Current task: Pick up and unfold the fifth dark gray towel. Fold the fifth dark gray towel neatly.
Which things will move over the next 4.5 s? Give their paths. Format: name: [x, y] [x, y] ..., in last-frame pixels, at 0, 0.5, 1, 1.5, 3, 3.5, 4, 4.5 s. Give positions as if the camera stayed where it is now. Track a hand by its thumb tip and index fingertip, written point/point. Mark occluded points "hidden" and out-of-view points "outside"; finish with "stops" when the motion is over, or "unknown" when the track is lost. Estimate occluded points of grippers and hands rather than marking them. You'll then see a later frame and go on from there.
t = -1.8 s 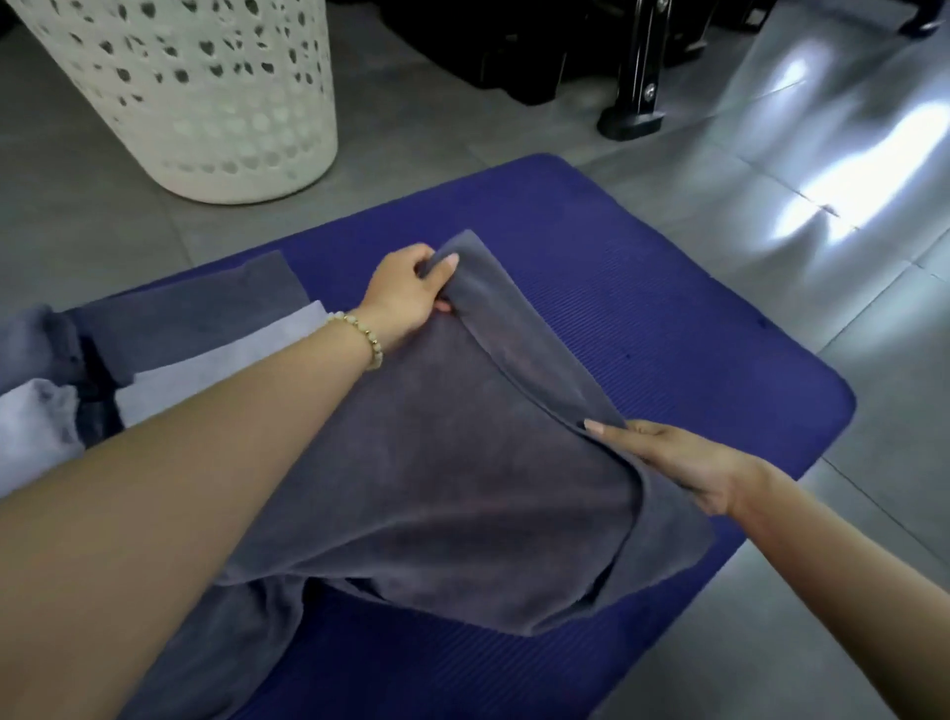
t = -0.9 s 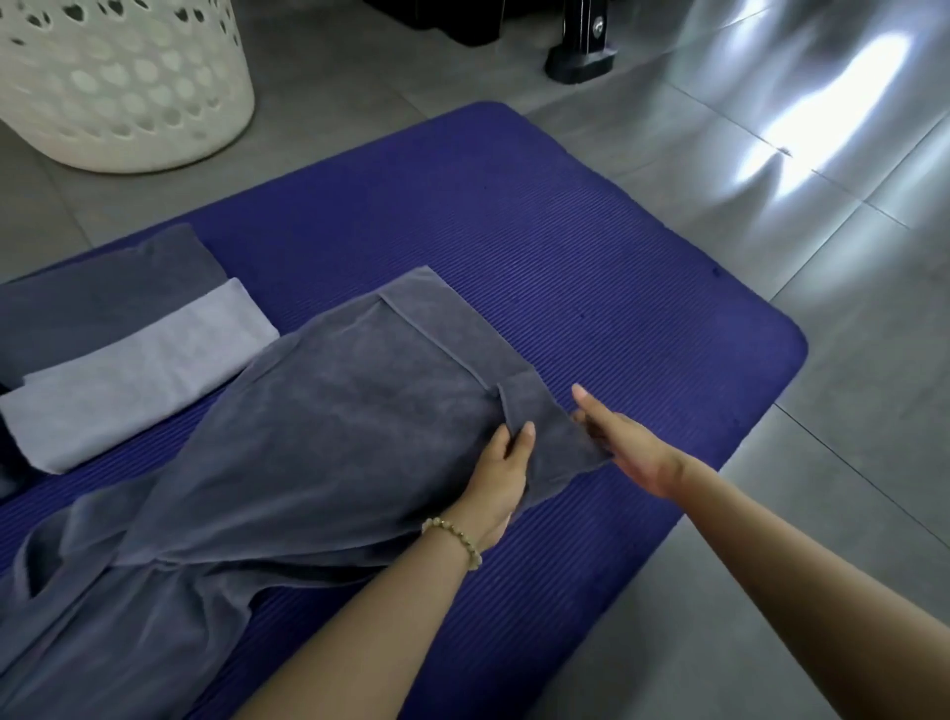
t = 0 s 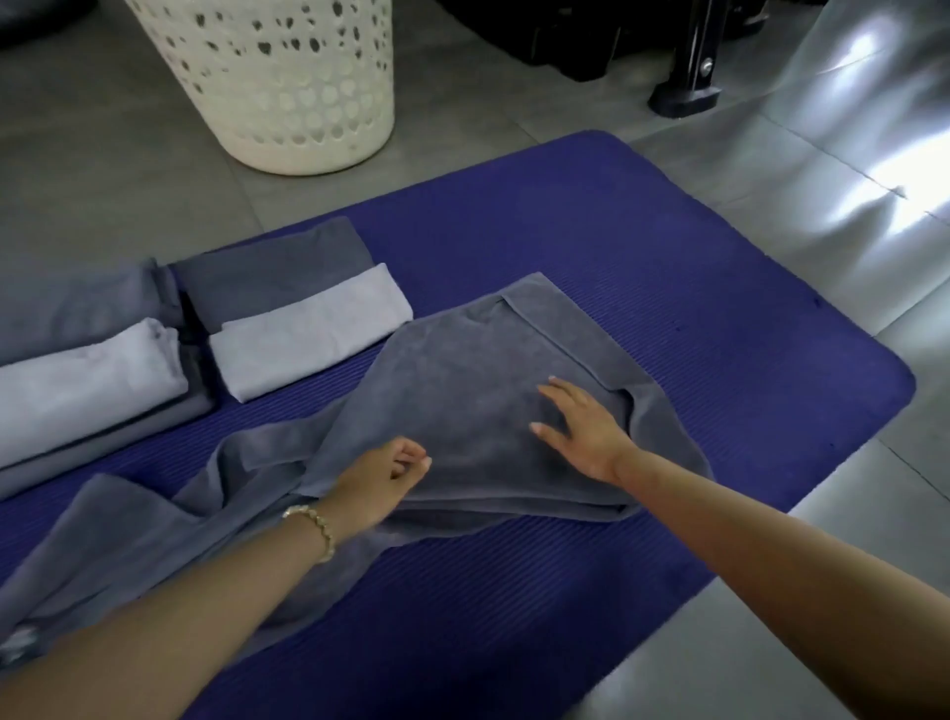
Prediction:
dark gray towel: [371, 438] [334, 525] [270, 496] [94, 641] [74, 610] [133, 625] [153, 680] [310, 588]
left hand: [429, 459]/[426, 454] [53, 620]/[11, 580] outside/[23, 654] outside outside outside outside [252, 370]/[324, 393]
right hand: [531, 424]/[538, 384] [225, 505]/[236, 447] [67, 565]/[135, 523] outside outside outside [69, 667]/[46, 615] [482, 475]/[498, 422]

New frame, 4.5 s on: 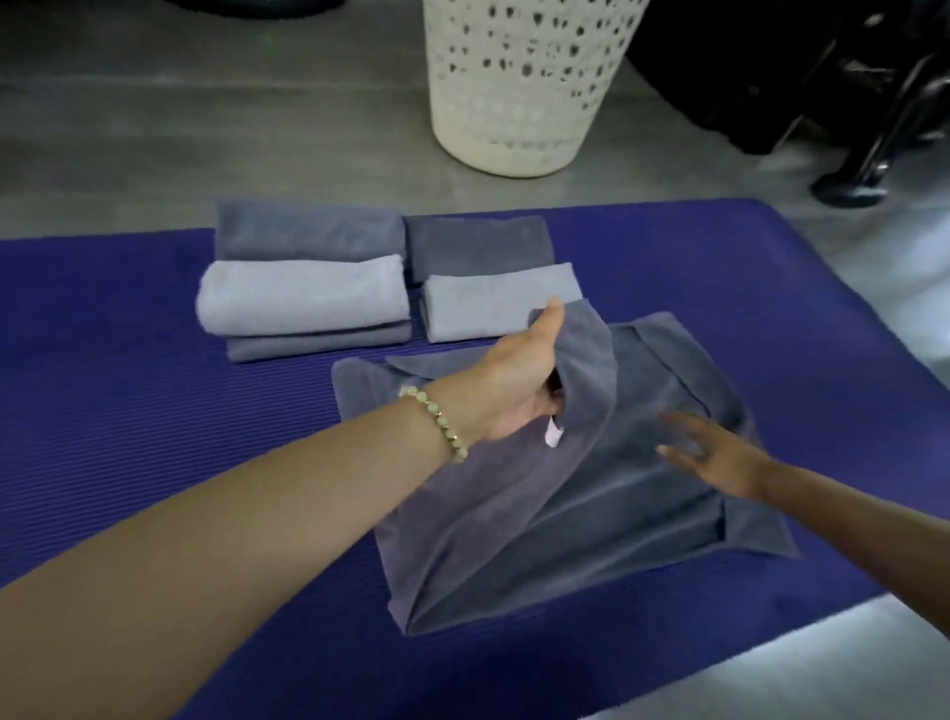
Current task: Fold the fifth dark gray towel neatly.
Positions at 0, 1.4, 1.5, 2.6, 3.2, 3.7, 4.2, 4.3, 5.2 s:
dark gray towel: [549, 482] [530, 463] [510, 465] [472, 450] [478, 451] [417, 433] [423, 476] stops
left hand: [556, 305]/[586, 339] [527, 337]/[543, 355] [499, 350]/[512, 360] [402, 301]/[454, 348] [435, 328]/[453, 363] [256, 284]/[286, 306] [376, 406]/[355, 458] [374, 398]/[349, 436] [397, 393]/[396, 411]
right hand: [646, 454]/[653, 419] [545, 329]/[516, 333] [521, 314]/[485, 325] [460, 351]/[487, 353] [450, 317]/[471, 318] [494, 432]/[522, 418] [444, 439]/[476, 430] [435, 428]/[451, 426] [515, 402]/[518, 420]

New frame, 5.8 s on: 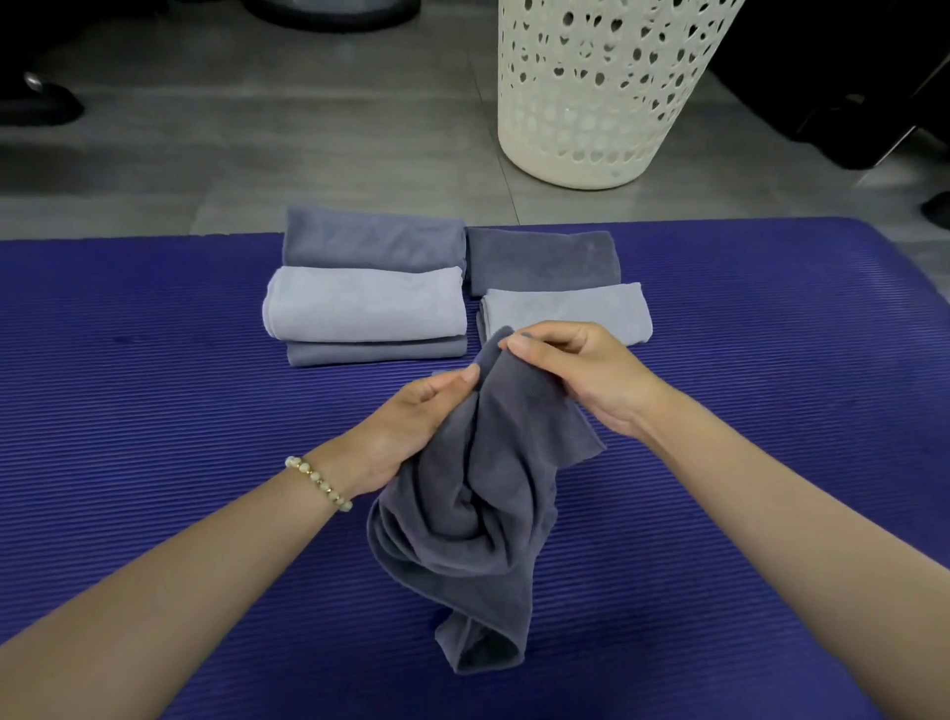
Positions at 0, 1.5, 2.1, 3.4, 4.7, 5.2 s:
dark gray towel: [475, 490] [423, 204] [410, 255] [437, 500] [431, 500] [428, 485]
left hand: [479, 368]/[508, 389] outside outside [314, 369]/[303, 400] [343, 508]/[324, 495] [286, 453]/[303, 447]
right hand: [508, 343]/[500, 349] outside outside [558, 368]/[572, 390] [531, 453]/[542, 448] [567, 432]/[565, 425]

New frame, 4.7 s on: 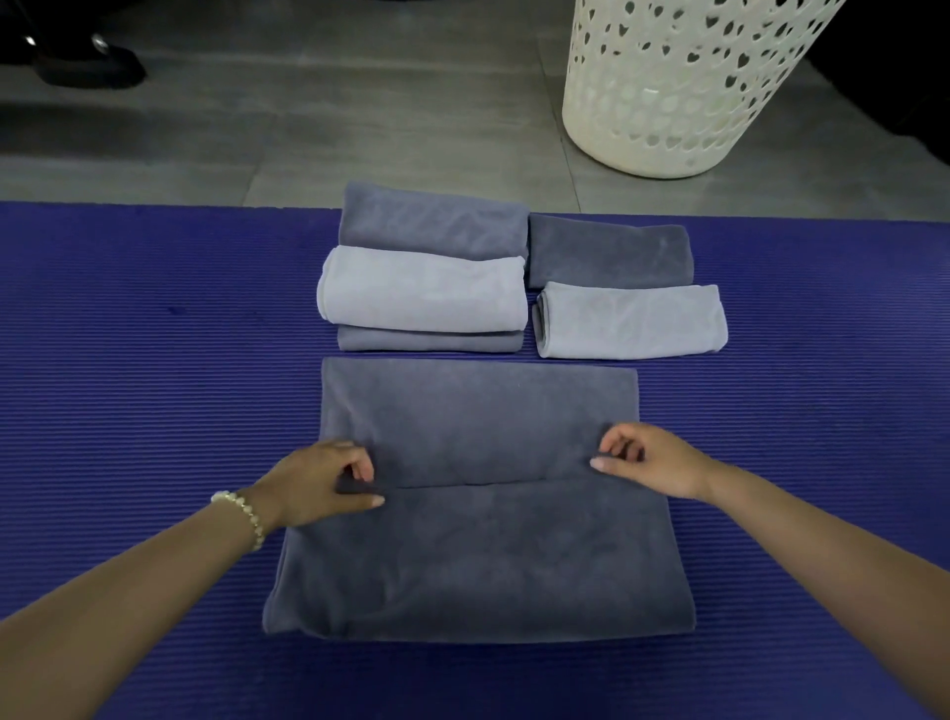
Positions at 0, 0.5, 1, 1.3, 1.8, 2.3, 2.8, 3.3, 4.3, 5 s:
dark gray towel: [479, 505] [483, 492] [485, 461] [478, 456] [477, 451] [479, 463] [478, 462] [480, 455] [481, 460] [492, 461]
left hand: [391, 506]/[369, 488] [341, 449]/[353, 439] [342, 399]/[342, 425] [327, 415]/[331, 428] [316, 450]/[326, 475] [316, 473]/[303, 487] [328, 391]/[315, 387] [326, 378]/[319, 379] [316, 502]/[293, 525] [390, 415]/[389, 409]
right hand: [588, 464]/[599, 458] [642, 450]/[630, 438] [638, 394]/[637, 413] [628, 392]/[632, 399] [635, 461]/[626, 473] [643, 459]/[656, 461] [622, 403]/[635, 404] [641, 383]/[643, 392] [657, 524]/[669, 548] [587, 476]/[583, 461]

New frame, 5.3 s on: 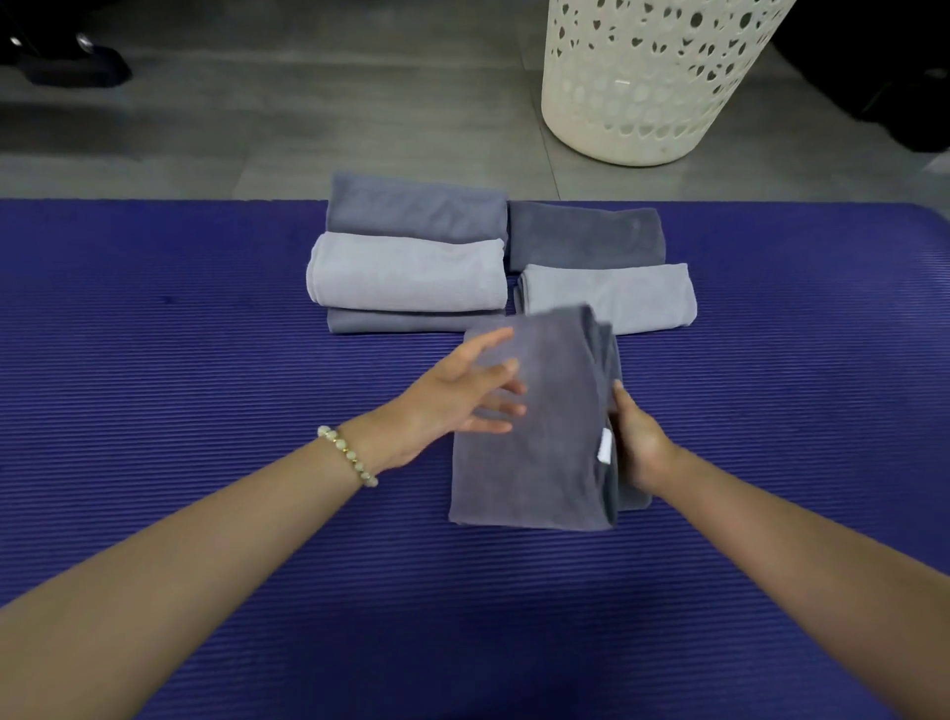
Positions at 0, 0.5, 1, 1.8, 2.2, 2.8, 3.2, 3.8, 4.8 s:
dark gray towel: [542, 426] [551, 425] [559, 428] [548, 367] [483, 366] [484, 435] [485, 429] [489, 477] [488, 470]
left hand: [515, 363]/[515, 329] [519, 423]/[514, 371] [523, 361]/[505, 329] [525, 289]/[528, 294] [399, 332]/[421, 319] [441, 513]/[450, 431] [453, 492]/[463, 431] [439, 422]/[435, 443] [419, 422]/[394, 471]
right hand: [608, 379]/[567, 403] [596, 375]/[607, 384] [617, 380]/[616, 403] [604, 409]/[556, 458] [562, 367]/[558, 351] [521, 511]/[517, 446] [519, 527]/[509, 436] [555, 461]/[547, 461] [492, 469]/[501, 418]

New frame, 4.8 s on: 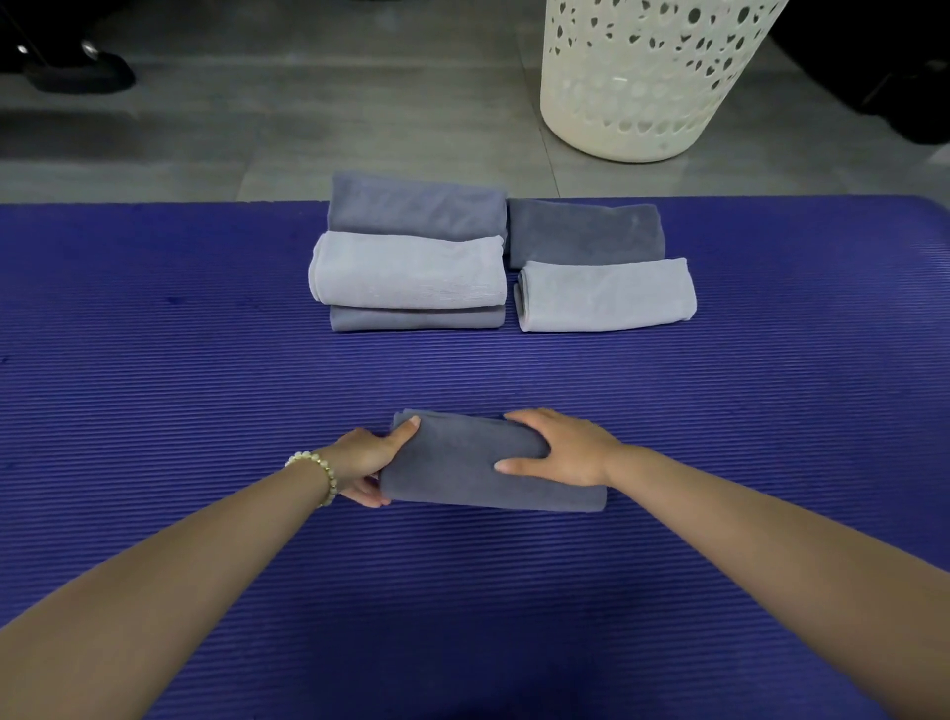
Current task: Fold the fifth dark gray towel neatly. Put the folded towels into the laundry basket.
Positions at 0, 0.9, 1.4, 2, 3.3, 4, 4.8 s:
dark gray towel: [490, 463] [588, 383] [701, 362] [743, 329] hidden hidden outside
small light gray folded towel: [606, 295] [606, 295] [606, 295] [598, 273] hidden hidden outside
left hand: [421, 417]/[397, 465] [596, 314]/[592, 326] [586, 285]/[573, 308] [602, 254]/[579, 256] unknown
right hand: [493, 462]/[503, 413] [594, 365]/[567, 377] [705, 340]/[676, 354] [771, 298]/[706, 324] unknown

